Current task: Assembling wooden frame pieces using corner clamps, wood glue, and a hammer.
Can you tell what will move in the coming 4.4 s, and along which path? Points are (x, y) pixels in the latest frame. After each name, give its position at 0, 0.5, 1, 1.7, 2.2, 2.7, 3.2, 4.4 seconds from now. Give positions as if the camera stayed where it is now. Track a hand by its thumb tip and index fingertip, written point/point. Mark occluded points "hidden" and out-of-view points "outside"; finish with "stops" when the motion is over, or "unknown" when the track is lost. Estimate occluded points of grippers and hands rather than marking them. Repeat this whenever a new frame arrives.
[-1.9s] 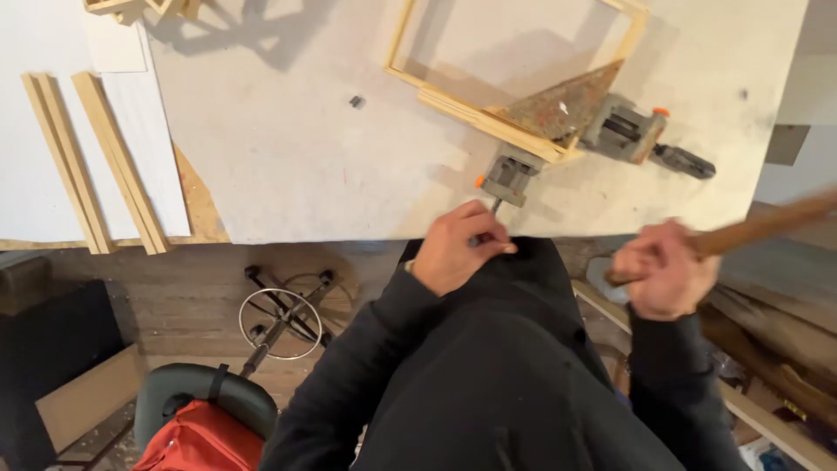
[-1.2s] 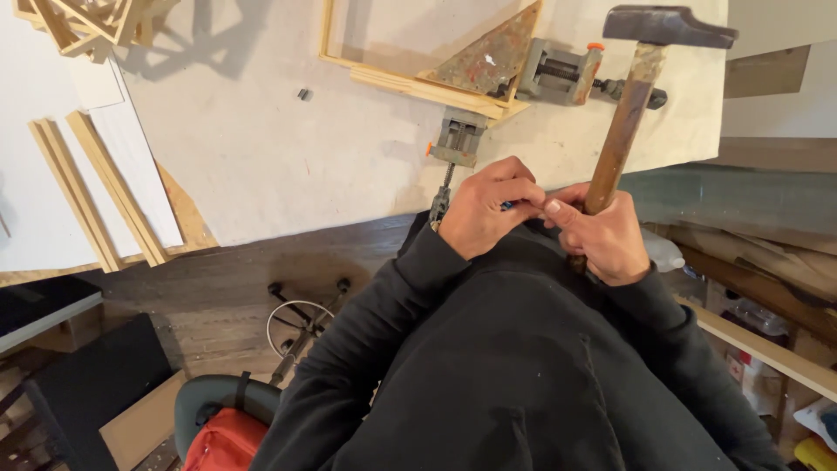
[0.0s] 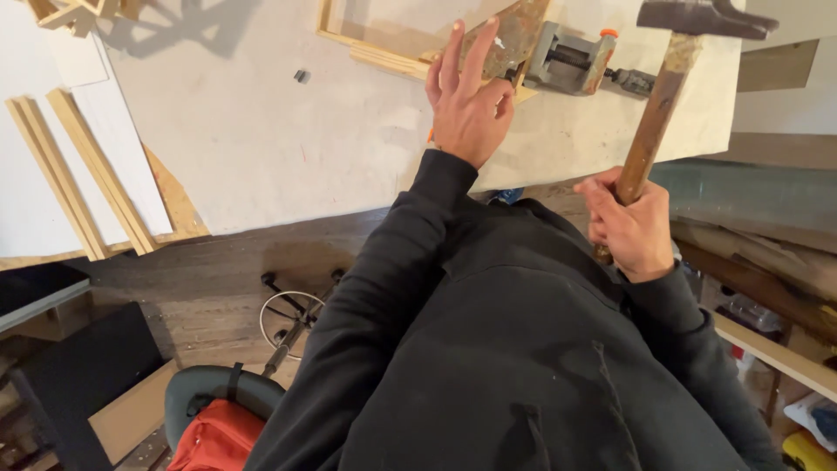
hammer with wooden handle: (658, 111) (667, 131) (641, 129) (584, 152) (573, 149) stops
left hand: (503, 94)/(499, 105) (502, 83)/(503, 94) (508, 86)/(507, 93) (507, 87)/(508, 90) stops
right hand: (590, 183)/(583, 192) (606, 195)/(602, 206) (607, 193)/(604, 201) (587, 205)/(593, 202) (579, 202)/(585, 195) (571, 201)/(578, 190) (570, 194)/(578, 184) (574, 205)/(587, 188)

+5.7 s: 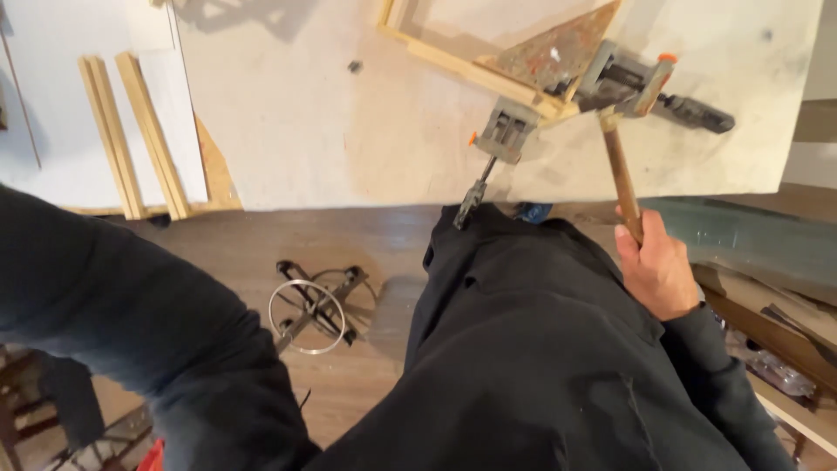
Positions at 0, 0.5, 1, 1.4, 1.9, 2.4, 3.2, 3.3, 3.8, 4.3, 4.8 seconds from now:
hammer with wooden handle: (617, 165) (624, 155) (640, 159) (626, 158) (620, 140) (698, 160) (629, 133) (647, 122) (626, 145) (698, 166) (806, 27)
grey metal corner clamp: (556, 99) (556, 99) (556, 99) (556, 99) (556, 99) (579, 71) (592, 65) stops
paint-stained triangular plate: (555, 55) (555, 55) (555, 55) (555, 55) (555, 55) (568, 38) (580, 31) stops
right hand: (621, 225)/(628, 209) (623, 222)/(628, 205) (631, 223)/(637, 203) (624, 225)/(633, 208) (623, 205)/(640, 181) (668, 227)/(691, 202) (639, 207)/(660, 165) (654, 203)/(679, 160) (632, 209)/(651, 169) (669, 230)/(677, 220) (770, 113)/(819, 71)

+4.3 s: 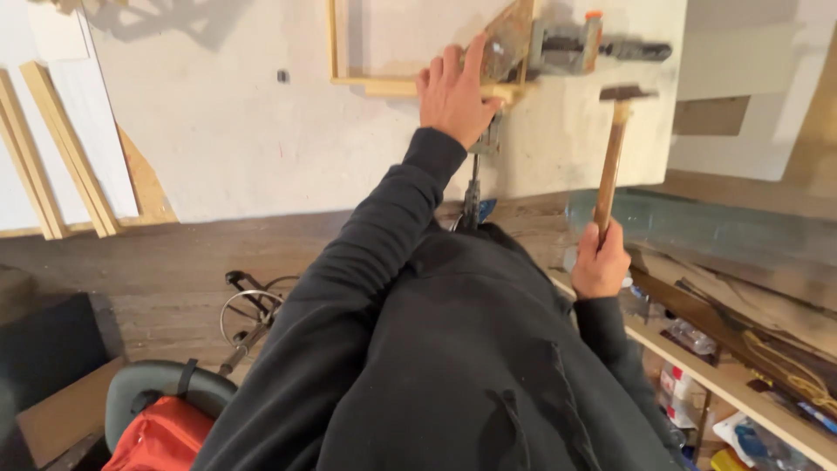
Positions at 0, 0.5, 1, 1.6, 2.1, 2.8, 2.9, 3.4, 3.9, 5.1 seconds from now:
hammer with wooden handle: (611, 167) (685, 37) outside stops
rectangular wooden frame: (429, 26) (429, 26) (429, 26) (532, 26) (499, 41) (469, 47) (451, 36) stops
grey metal corner clamp: (518, 81) (518, 81) (522, 64) (529, 151) (518, 159) (509, 150) (506, 145) (495, 142) (479, 111) (464, 90)
paint-stained triangular plate: (505, 47) (505, 47) (505, 47) (545, 114) (531, 116) (505, 104) (478, 92) (478, 92) (478, 92) (448, 45)
short wooden moulding strip: (418, 89) (418, 89) (418, 89) (478, 114) (460, 117) (439, 114) (413, 103) stops
left hand: (497, 101)/(480, 33) (472, 156)/(465, 157) (498, 176)/(484, 169) (466, 219)/(448, 224) (454, 232)/(440, 236) (419, 242)/(419, 236) (402, 232)/(415, 235) (390, 230)/(399, 232) (376, 197)/(385, 218) (453, 136)/(412, 103)
right hand: (592, 226)/(599, 217) (662, 122)/(695, 86) (641, 7)/outside (622, 189)/(629, 182) (603, 196)/(616, 196) (637, 180)/(622, 190) (627, 183)/(625, 179) (617, 184)/(622, 168) (588, 152)/(609, 129) (478, 93)/(464, 6)

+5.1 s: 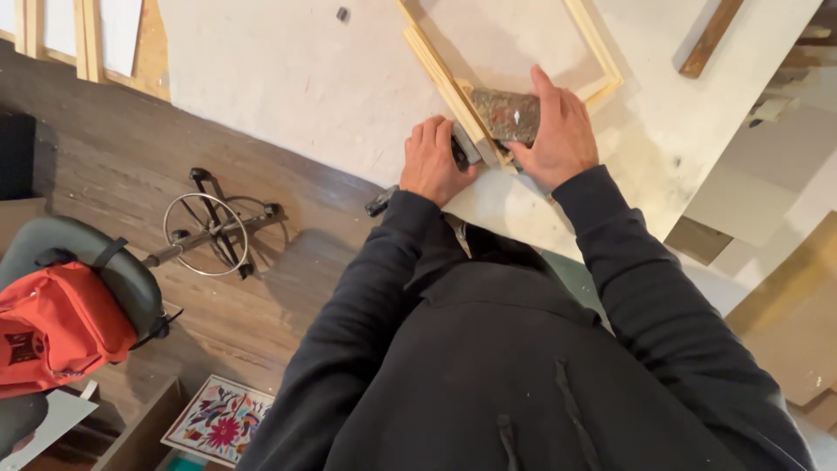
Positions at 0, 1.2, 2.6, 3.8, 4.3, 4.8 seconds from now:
rectangular wooden frame: (507, 50) (502, 10) (568, 56) (527, 54) (505, 54) (518, 42)
paint-stained triangular plate: (515, 115) (700, 141) stops
left hand: (471, 169)/(450, 122) (481, 122)/(478, 81) outside (379, 164)/(371, 151) (434, 155)/(430, 119) (363, 40)/(351, 19)
right hand: (512, 147)/(541, 70) (590, 96)/(583, 95) outside (626, 52)/(617, 64) (610, 55)/(606, 55) (623, 108)/(629, 97)

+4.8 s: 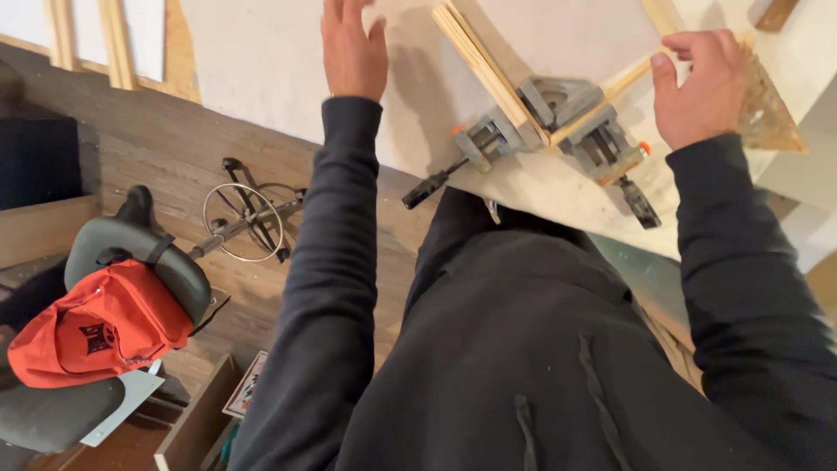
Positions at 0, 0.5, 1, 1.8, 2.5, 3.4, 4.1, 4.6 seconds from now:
rectangular wooden frame: (558, 33) (558, 33) (520, 25) (475, 35) stops
paint-stained triangular plate: (766, 111) (766, 111) (766, 111) (737, 103) (556, 98) (533, 97) (553, 94) (553, 87)
short wooden moulding strip: (484, 75) (474, 73) (467, 93) (484, 118) (465, 116) stops
left hand: (383, 28)/(369, 7) (481, 142)/(504, 111) (476, 142)/(497, 121) (487, 152)/(504, 118) (410, 125)/(381, 86) (503, 129)/(493, 62) (533, 132)/(541, 61) (528, 122)/(538, 58)
right hand: (665, 71)/(672, 58) (585, 174)/(619, 135) (560, 151)/(589, 93) (702, 148)/(761, 110) (565, 120)/(567, 61) (622, 48)/(629, 48) (589, 53)/(584, 59) (594, 56)/(588, 59)

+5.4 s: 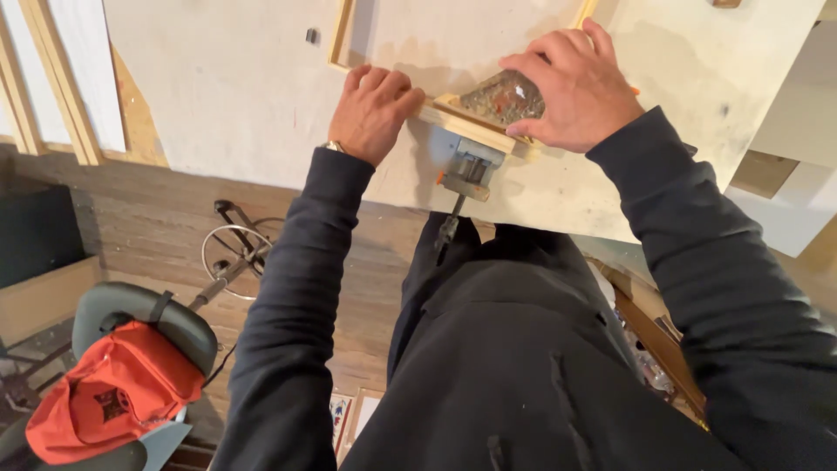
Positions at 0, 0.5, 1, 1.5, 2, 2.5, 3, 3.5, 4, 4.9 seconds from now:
rectangular wooden frame: (464, 33) (464, 33) (464, 33) (464, 33) (464, 33) (418, 46) (418, 56) (427, 62) (441, 64) (447, 66)
grey metal corner clamp: (504, 147) (504, 147) (504, 147) (504, 147) (509, 132) (515, 120) (517, 127) (521, 135) (530, 136) (531, 143)
paint-stained triangular plate: (513, 94) (505, 90) (508, 93) (512, 89) (508, 88) (506, 76) (510, 83) (518, 93) (521, 106) (524, 112)
short wooden moulding strip: (451, 123) (443, 114) (460, 122) (481, 133) (494, 148) (517, 139) (518, 150) (517, 157) (524, 159) (526, 161)
left hand: (404, 103)/(415, 96) (403, 113)/(414, 92) (396, 127)/(421, 98) (410, 136)/(424, 102) (498, 125)/(480, 57) (503, 123)/(479, 65) (512, 129)/(483, 65) (514, 140)/(488, 79) (504, 165)/(480, 84) (501, 163)/(482, 106)
right hand: (511, 135)/(508, 62) (512, 124)/(501, 63) (528, 117)/(506, 61) (531, 163)/(546, 139) (437, 244)/(436, 239) (471, 253)/(474, 243) (498, 245)/(477, 247) (483, 249)/(472, 248) (469, 246)/(471, 248) (467, 239)/(470, 255)

